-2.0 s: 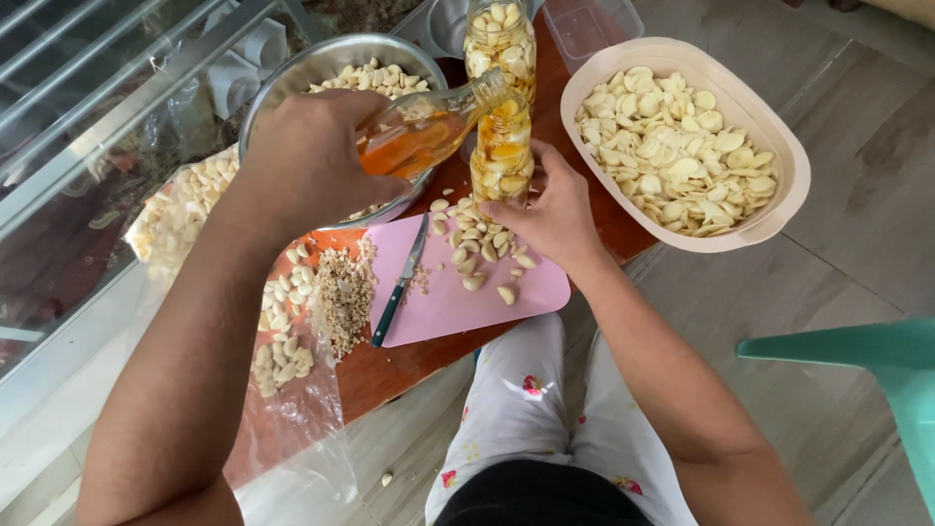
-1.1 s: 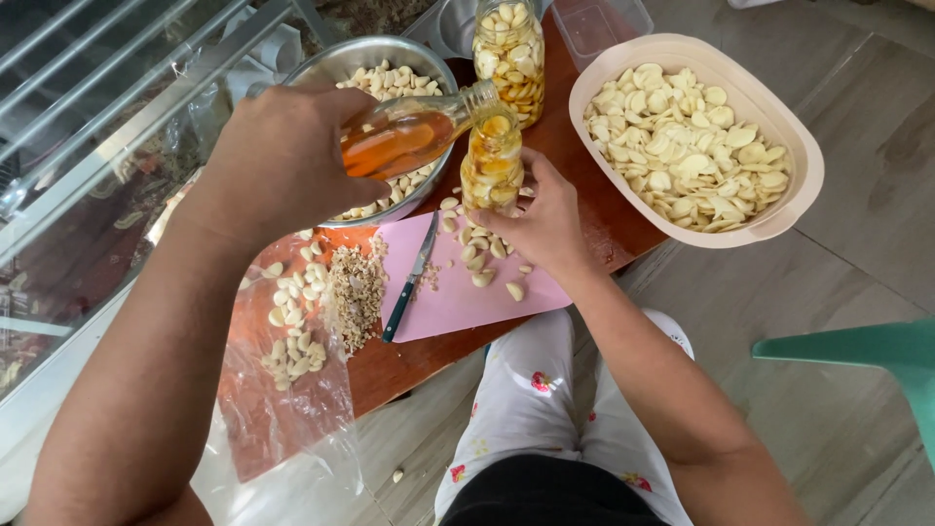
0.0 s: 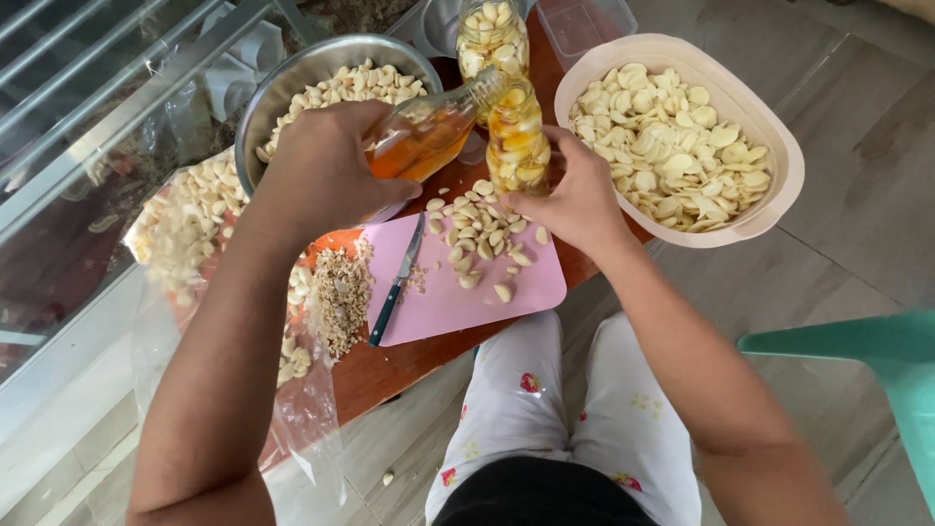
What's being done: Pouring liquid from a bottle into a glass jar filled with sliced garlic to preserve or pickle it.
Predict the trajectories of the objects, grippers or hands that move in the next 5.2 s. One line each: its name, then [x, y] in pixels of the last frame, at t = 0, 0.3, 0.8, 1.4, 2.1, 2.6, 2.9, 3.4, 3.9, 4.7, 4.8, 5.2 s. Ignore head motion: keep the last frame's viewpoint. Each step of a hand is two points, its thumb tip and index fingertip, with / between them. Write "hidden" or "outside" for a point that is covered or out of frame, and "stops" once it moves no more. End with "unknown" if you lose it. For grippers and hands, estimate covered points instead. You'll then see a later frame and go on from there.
glass bottle of amber liquid: [416, 137] [417, 135] [419, 140] [364, 189] [362, 107] [393, 40] [392, 25] [400, 19] [401, 5] outside stops
small narrow glass jar of sliced garlic: [517, 143] [527, 137] [536, 101] [519, 101] [512, 108] stops
left hand: [409, 192]/[391, 139] [420, 182]/[390, 157] [440, 174]/[422, 118] [401, 211]/[362, 185] [391, 142]/[351, 91] [397, 82]/[372, 52] [381, 61]/[375, 25] [377, 43]/[383, 13] [371, 30]/outside [385, 22]/outside [383, 22]/outside [392, 14]/outside
right hand: [503, 199]/[530, 132] [511, 197]/[536, 128] [527, 155]/[530, 110] [499, 154]/[532, 100] [496, 148]/[534, 99] [514, 187]/[560, 125] [551, 207]/[559, 173] [560, 215]/[559, 194] stops

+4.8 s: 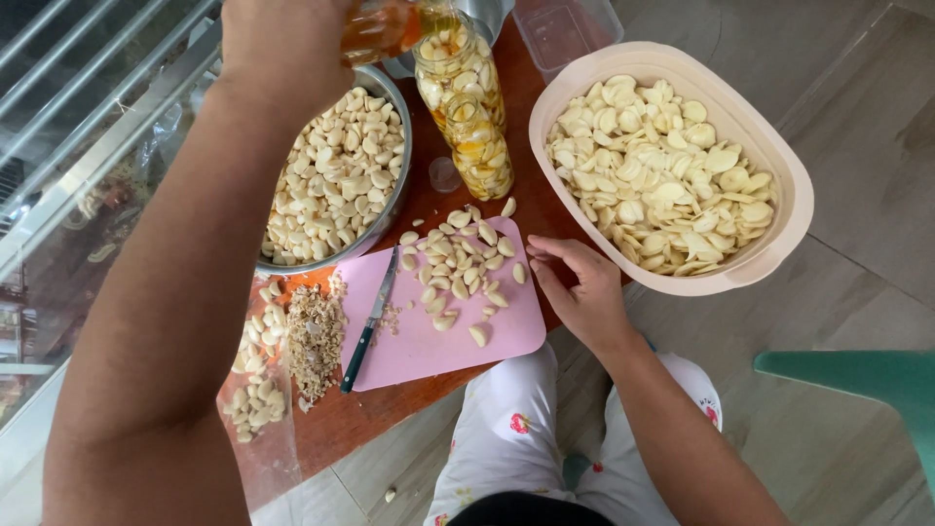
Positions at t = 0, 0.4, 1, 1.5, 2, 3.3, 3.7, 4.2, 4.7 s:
glass bottle of amber liquid: [361, 31] [357, 33] [349, 39] [349, 37] [365, 45] [349, 47] [368, 43] [367, 32] [364, 30]
left hand: [328, 61]/[346, 18] [337, 52]/[344, 31] [325, 63]/[332, 29] [316, 59]/[333, 22] [329, 67]/[348, 31] [299, 64]/[328, 33] [319, 65]/[348, 28] [323, 54]/[347, 22] [322, 55]/[343, 19]
right hand: [536, 264]/[531, 240] [535, 266]/[530, 241] [526, 124]/[548, 68] [462, 105]/[479, 7] [465, 104]/[472, 24] stops

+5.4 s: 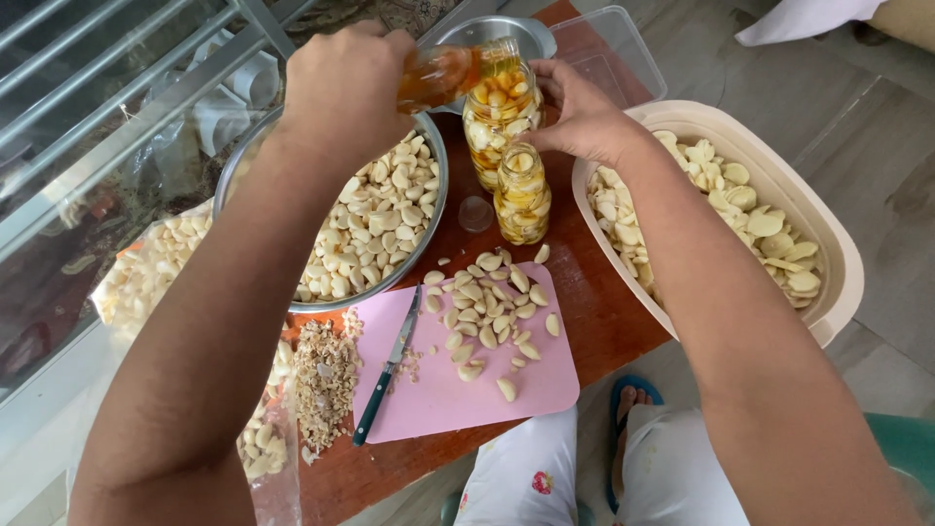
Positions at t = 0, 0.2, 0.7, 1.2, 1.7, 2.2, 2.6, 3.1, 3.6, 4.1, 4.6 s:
glass bottle of amber liquid: [413, 80] [413, 78] [408, 68] [408, 57] [405, 61] [410, 82] [407, 73] [409, 82] [402, 152] [398, 170] [399, 180]
left hand: [389, 110]/[400, 71] [380, 102]/[391, 67] [362, 88]/[385, 57] [357, 70]/[384, 38] [367, 78]/[382, 44] [386, 113]/[389, 72] [360, 88]/[379, 60] [397, 125]/[387, 81] [425, 163]/[413, 125] [426, 187]/[404, 140] [430, 202]/[397, 153]

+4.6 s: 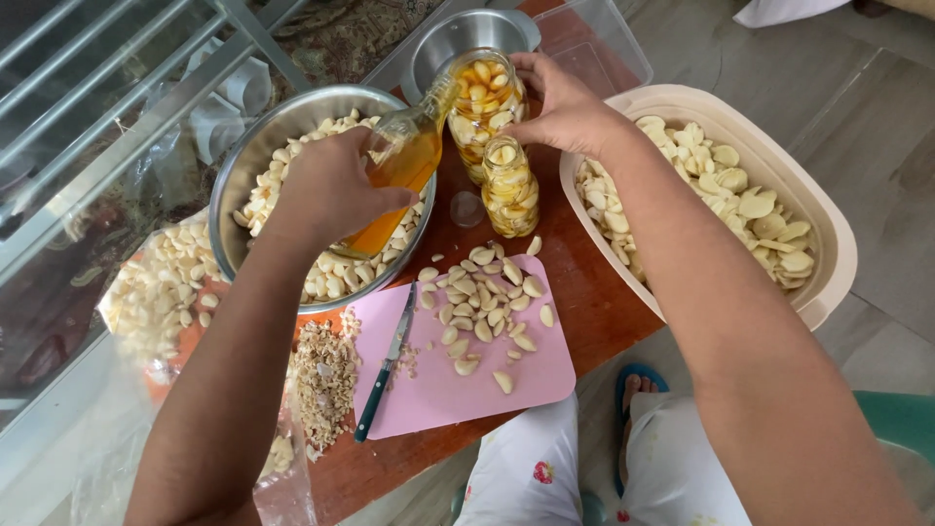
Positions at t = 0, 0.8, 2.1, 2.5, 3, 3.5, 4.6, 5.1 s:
glass bottle of amber liquid: [386, 178] [397, 165] [392, 212] [406, 156] [407, 149] stops
left hand: [417, 199]/[383, 151] [427, 201]/[400, 139] [377, 245]/[375, 190] [376, 190]/[385, 138] [360, 174]/[383, 134] [350, 171]/[389, 131] stops
right hand: [501, 145]/[507, 65] [616, 124]/[645, 41] [502, 220]/[520, 163] [502, 221]/[525, 149] stops

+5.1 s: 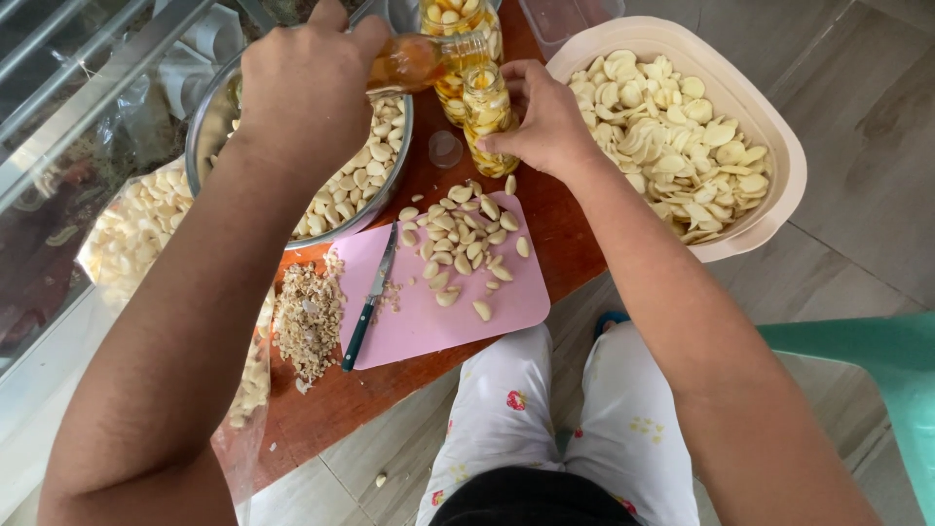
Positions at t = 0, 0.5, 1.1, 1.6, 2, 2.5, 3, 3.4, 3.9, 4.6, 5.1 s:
glass bottle of amber liquid: [386, 67] [384, 63] [380, 64] [380, 58] [378, 55] [379, 48] [380, 47] [381, 49] [382, 54] [366, 54] [301, 140]
small narrow glass jar of sliced garlic: [489, 126] [489, 126] [490, 124] [490, 125] [489, 124] [490, 123] [489, 124] [490, 124] [490, 124] [487, 126] [462, 206]
left hand: [330, 95]/[365, 51] [335, 94]/[364, 44] [340, 93]/[357, 43] [337, 88]/[356, 39] [331, 85]/[353, 32] [333, 78]/[356, 26] [332, 74]/[359, 16] [332, 77]/[360, 26] [335, 86]/[358, 29] [317, 87]/[342, 23] [238, 173]/[274, 104]
right hand: [477, 148]/[498, 76] [478, 148]/[499, 77] [478, 147]/[499, 77] [478, 147]/[500, 77] [478, 149]/[500, 77] [479, 148]/[499, 76] [479, 148]/[497, 81] [480, 147]/[496, 82] [472, 157]/[503, 94] [467, 163]/[490, 101] [440, 249]/[465, 179]

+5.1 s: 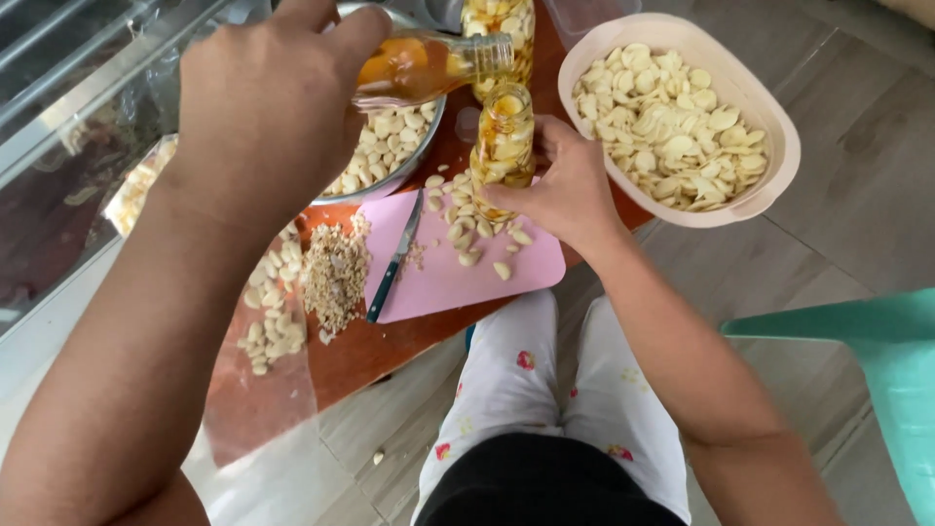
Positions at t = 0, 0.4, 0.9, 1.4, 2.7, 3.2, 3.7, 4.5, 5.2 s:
glass bottle of amber liquid: [377, 73] [316, 135] [289, 172] [302, 186] [304, 195] [303, 199] [307, 188] [304, 180] [299, 186]
small narrow glass jar of sliced garlic: [503, 156] [472, 206] [457, 229] [456, 242] [461, 250] [462, 251] [464, 249] [462, 233] [461, 233]
left hand: [319, 99]/[360, 37] [248, 165]/[293, 90] [207, 205]/[261, 131] [206, 214]/[265, 150] [208, 224]/[268, 157] [209, 229]/[271, 157] [231, 216]/[282, 145] [250, 218]/[274, 157] [241, 221]/[270, 155]
right hand: [480, 195]/[506, 133] [457, 245]/[475, 182] [440, 271]/[460, 208] [434, 279]/[459, 215] [440, 286]/[462, 226] [441, 288]/[463, 226] [451, 288]/[466, 232] [455, 279]/[459, 215] [448, 277]/[458, 215]

